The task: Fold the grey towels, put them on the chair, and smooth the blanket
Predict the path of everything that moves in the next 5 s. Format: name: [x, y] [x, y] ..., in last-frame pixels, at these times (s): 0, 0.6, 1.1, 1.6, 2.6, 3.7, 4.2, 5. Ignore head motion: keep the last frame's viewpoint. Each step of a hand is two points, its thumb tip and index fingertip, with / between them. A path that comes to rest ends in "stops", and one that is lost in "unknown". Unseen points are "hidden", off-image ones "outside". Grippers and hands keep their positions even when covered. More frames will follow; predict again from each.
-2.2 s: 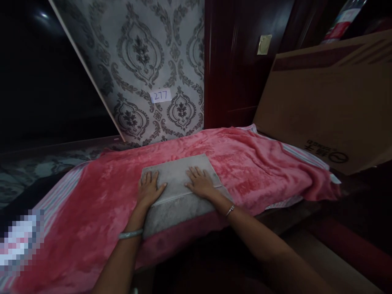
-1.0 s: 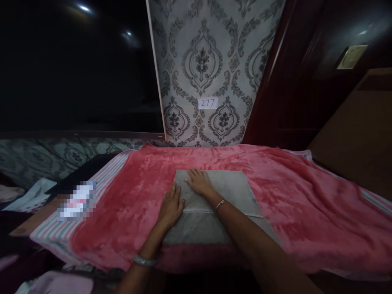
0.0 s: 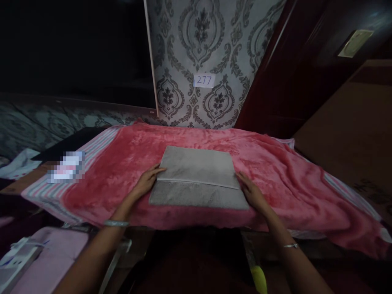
folded grey towel: [198, 178] [199, 177] [205, 154] [197, 172] [200, 173] [199, 176] [203, 172] [199, 179]
left hand: [158, 174]/[166, 169] [160, 184]/[166, 174] [155, 124]/[157, 132] [170, 144]/[168, 146] [185, 154]/[183, 149] [169, 157]/[168, 160] [166, 161]/[163, 162] [191, 179]/[186, 167]
right hand: [241, 186]/[234, 172] [237, 188]/[228, 180] [259, 138]/[251, 141] [227, 156]/[228, 151] [226, 162]/[227, 156] [226, 162]/[226, 162] [223, 151]/[222, 150] [217, 155]/[220, 158]

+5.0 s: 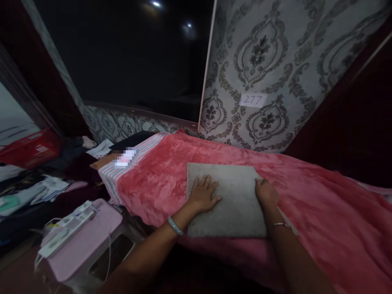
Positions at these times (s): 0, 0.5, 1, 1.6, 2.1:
left hand: [221, 198]/[217, 183] [210, 193]/[204, 178] [211, 180]/[204, 167] [219, 198]/[223, 186] [211, 189]/[206, 174]
right hand: [258, 180]/[261, 184] [258, 179]/[261, 183] [258, 179]/[261, 183] [258, 179]/[261, 183] [236, 176]/[237, 168]

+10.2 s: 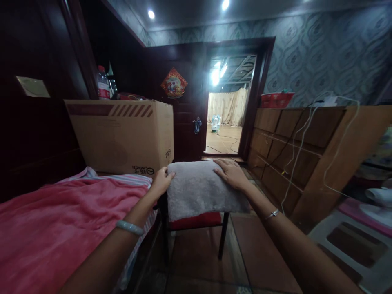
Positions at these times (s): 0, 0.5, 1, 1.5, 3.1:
folded grey towel: [202, 189] [204, 189] [203, 185] [203, 188] [190, 217]
left hand: [173, 173]/[172, 173] [199, 186]/[193, 163] stops
right hand: [215, 167]/[214, 159] [206, 171]/[205, 160] [205, 171]/[206, 163] [206, 171]/[206, 161] [139, 230]/[136, 205]

